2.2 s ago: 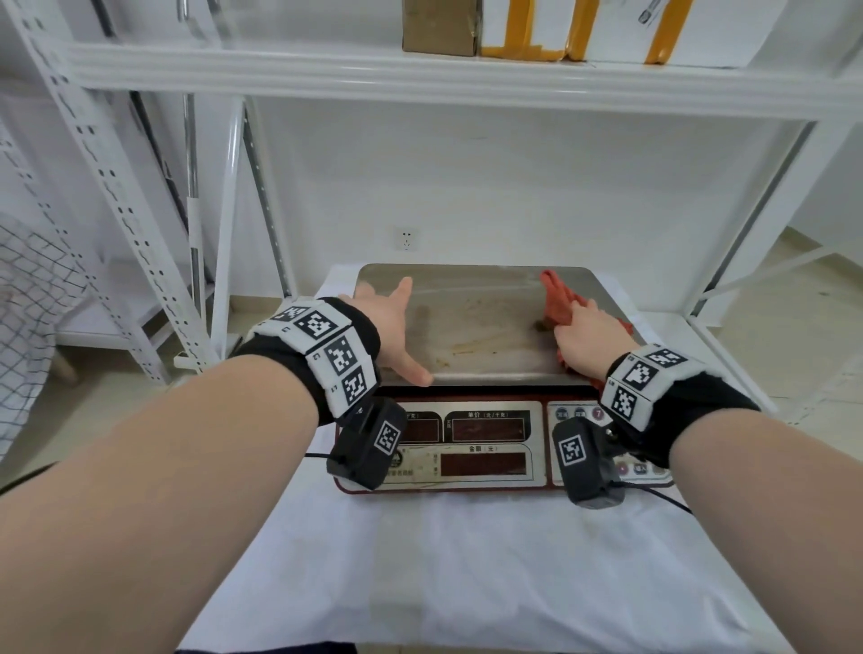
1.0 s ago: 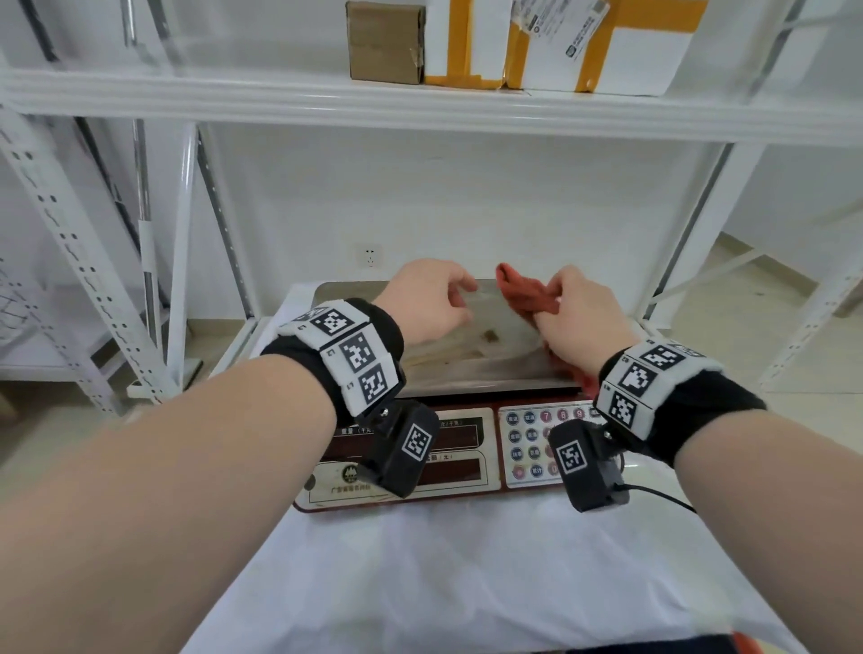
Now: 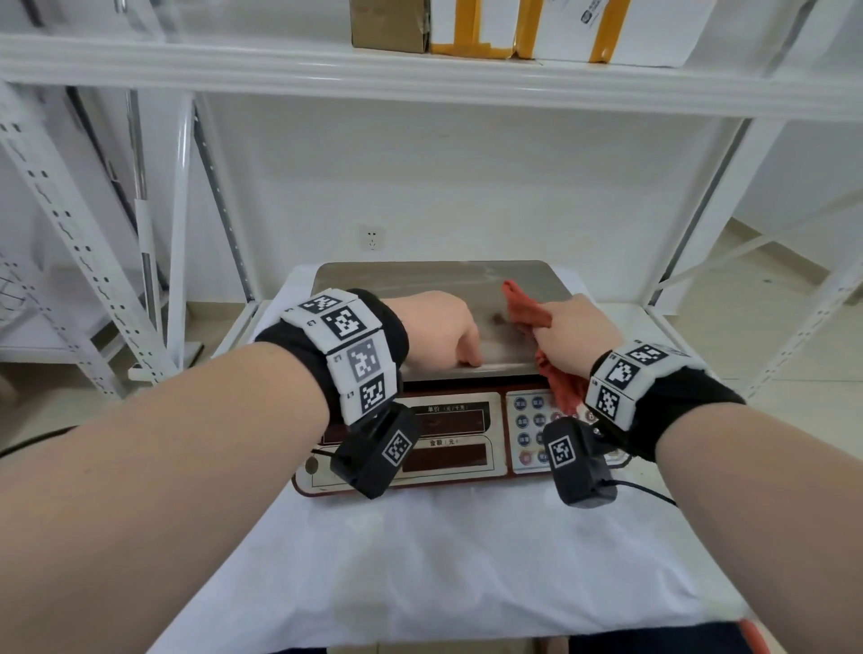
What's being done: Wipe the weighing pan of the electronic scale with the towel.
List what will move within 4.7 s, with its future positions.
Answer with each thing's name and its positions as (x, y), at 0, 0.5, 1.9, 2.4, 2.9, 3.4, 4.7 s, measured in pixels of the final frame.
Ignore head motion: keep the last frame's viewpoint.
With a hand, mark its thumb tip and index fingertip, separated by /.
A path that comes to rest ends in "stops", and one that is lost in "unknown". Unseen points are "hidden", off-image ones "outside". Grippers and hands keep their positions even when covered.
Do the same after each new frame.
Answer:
red-orange towel: (537, 328) (539, 325) (516, 334) (521, 335) (504, 347) (561, 351) (537, 312)
left hand: (449, 345)/(483, 358) (454, 347)/(484, 358) (454, 362)/(486, 357) (452, 370)/(485, 357) (446, 347)/(472, 315) (419, 337)/(439, 303) (391, 311)/(419, 286)
right hand: (542, 327)/(529, 314) (556, 334)/(534, 311) (528, 356)/(520, 319) (529, 364)/(524, 322) (530, 374)/(499, 335) (571, 337)/(569, 318) (551, 302)/(551, 299)

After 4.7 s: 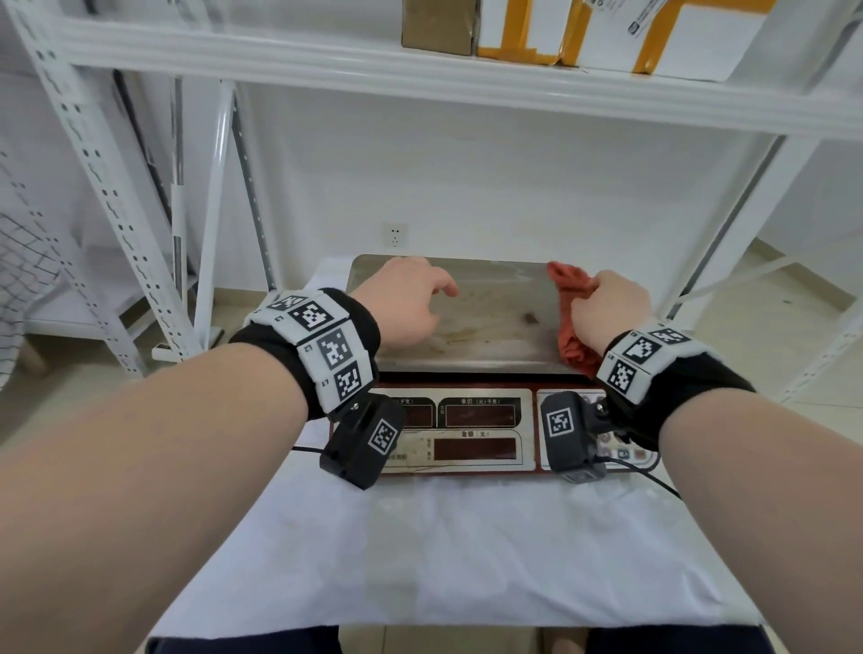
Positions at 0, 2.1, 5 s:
red-orange towel: (570, 314) (527, 274) hidden
left hand: (432, 303)/(459, 281) (430, 242)/(440, 235) (455, 255)/(456, 239)
right hand: (586, 305)/(585, 303) (533, 274)/(528, 267) unknown

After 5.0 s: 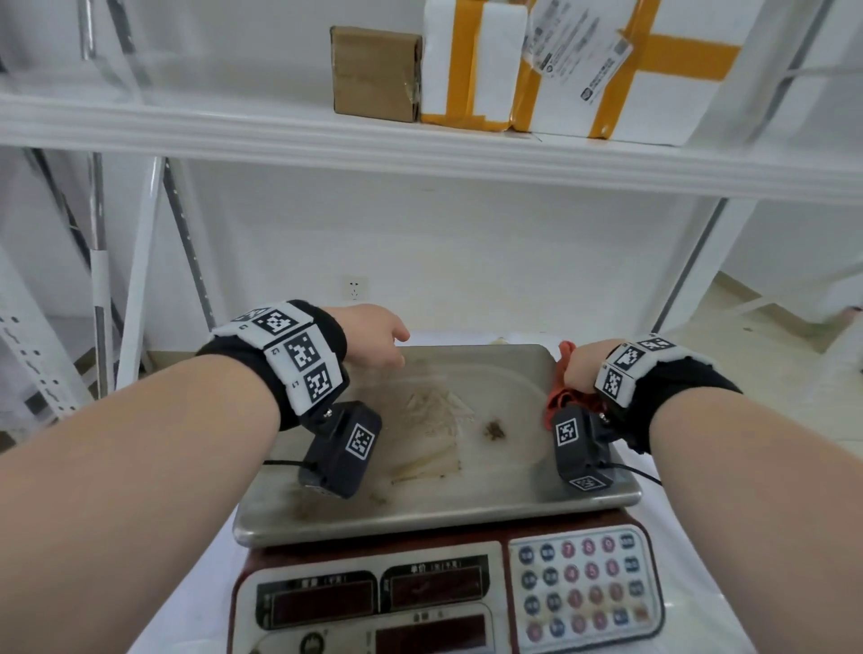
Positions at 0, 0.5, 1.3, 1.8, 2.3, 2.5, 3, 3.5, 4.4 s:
red-orange towel: hidden hidden (568, 449) (514, 452) (499, 449) (541, 438) (542, 424) (524, 422) (459, 395)
left hand: (402, 356)/(405, 330) (438, 393)/(439, 357) (411, 462)/(422, 413) (408, 501)/(404, 407) (401, 523)/(375, 395) (401, 523)/(371, 392) (398, 523)/(381, 384) (400, 523)/(380, 384) (456, 404)/(458, 351)

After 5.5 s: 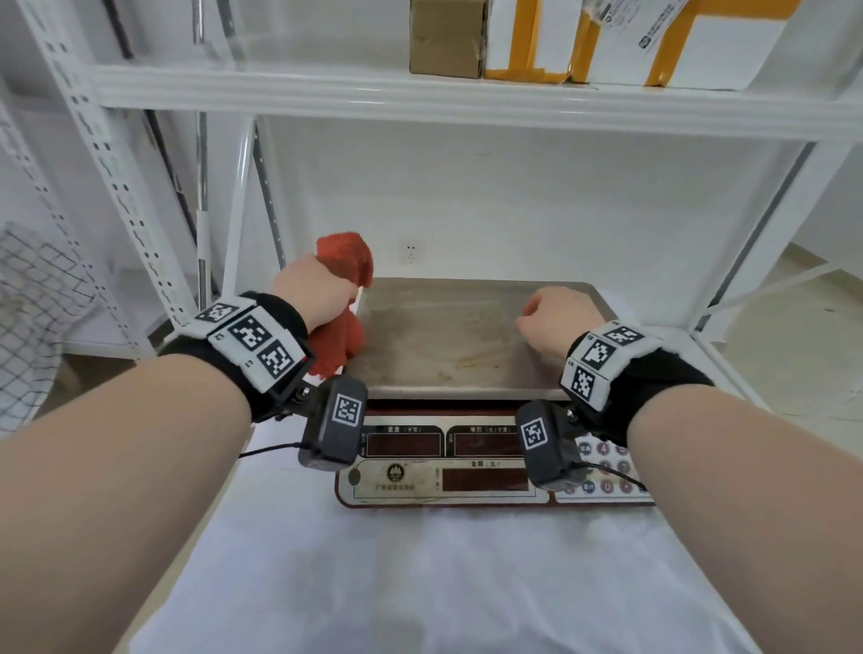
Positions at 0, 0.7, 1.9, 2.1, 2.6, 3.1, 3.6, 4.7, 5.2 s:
red-orange towel: (341, 307) (375, 325) (499, 349) (505, 403) (375, 350) (380, 335) (370, 315) hidden (488, 276)
left hand: (354, 291)/(347, 293) (374, 343)/(360, 351) (497, 368)/(484, 372) (520, 365)/(499, 385) (385, 318)/(376, 323) (378, 356)/(389, 324) (373, 312)/(384, 291) unknown
right hand: (530, 317)/(525, 319) (544, 343)/(535, 339) (550, 363)/(523, 344) (552, 364)/(529, 336) (554, 359)/(531, 339) (550, 361)/(534, 353) (528, 342)/(523, 329) (509, 295)/(509, 294) unknown

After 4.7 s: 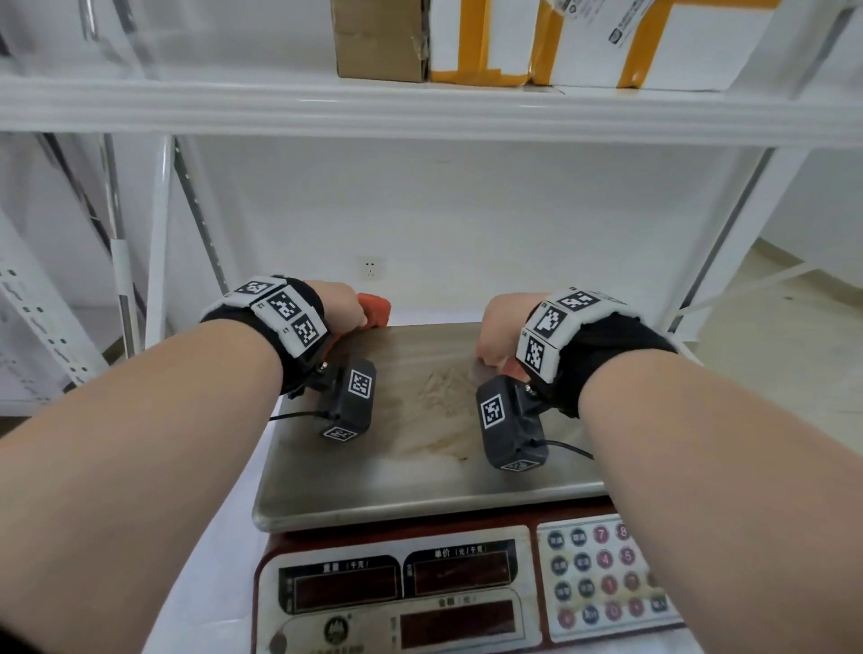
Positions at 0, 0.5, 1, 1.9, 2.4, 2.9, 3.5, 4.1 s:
red-orange towel: hidden (450, 320) (417, 340) (362, 369) (346, 393) (358, 418) (362, 410) (408, 404)

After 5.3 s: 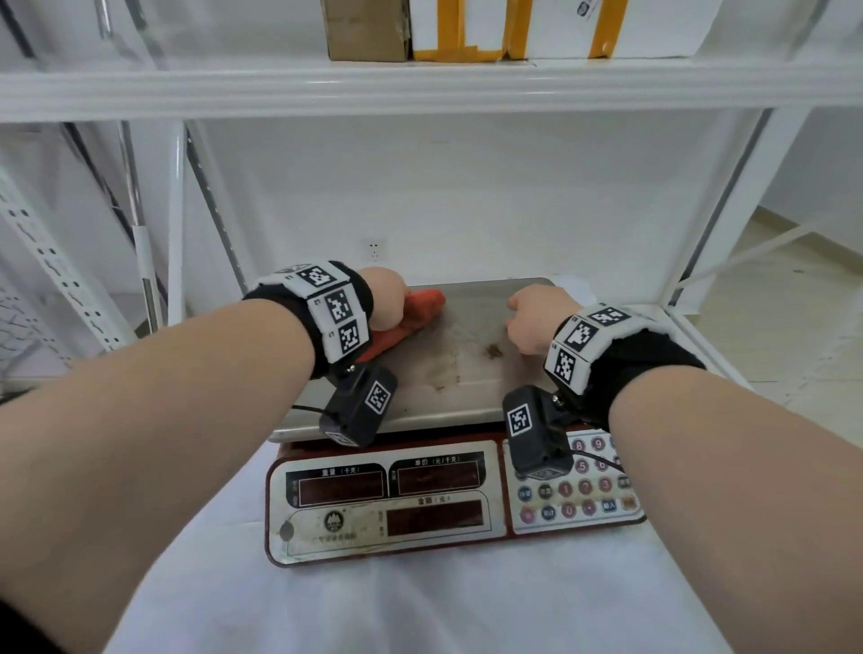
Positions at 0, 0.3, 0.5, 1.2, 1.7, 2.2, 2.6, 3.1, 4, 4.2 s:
red-orange towel: (442, 327) (454, 323) (441, 345) (454, 352) (389, 360) (487, 360) (417, 373) (316, 366) (579, 368) (616, 375)
right hand: (510, 325)/(513, 317) (511, 332)/(515, 337) (506, 324)/(514, 323) (516, 327)/(520, 315) (518, 334)/(513, 319) (536, 327)/(529, 304) (516, 330)/(499, 306) (471, 347)/(446, 320) (611, 347)/(582, 321) (628, 348)/(606, 324)

